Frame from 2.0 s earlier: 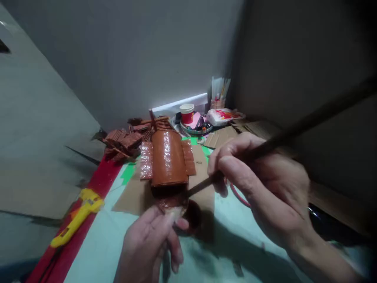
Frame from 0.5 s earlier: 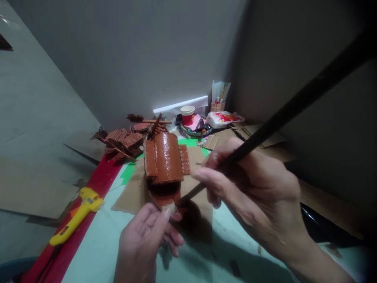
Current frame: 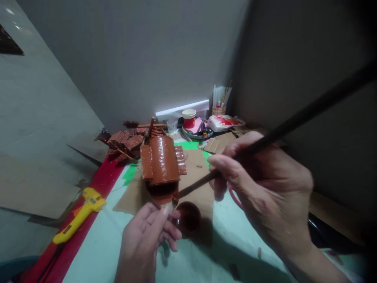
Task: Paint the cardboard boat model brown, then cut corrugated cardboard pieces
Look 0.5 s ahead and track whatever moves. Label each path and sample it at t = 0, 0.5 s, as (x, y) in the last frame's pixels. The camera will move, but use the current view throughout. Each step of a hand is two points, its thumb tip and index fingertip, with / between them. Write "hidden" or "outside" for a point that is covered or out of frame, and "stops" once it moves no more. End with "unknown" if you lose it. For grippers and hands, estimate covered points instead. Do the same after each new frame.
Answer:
long dark paintbrush: (268, 140) (270, 163)
left hand: (174, 205)/(170, 214) (167, 197)/(169, 205)
right hand: (209, 157)/(226, 164) (283, 138)/(283, 152)

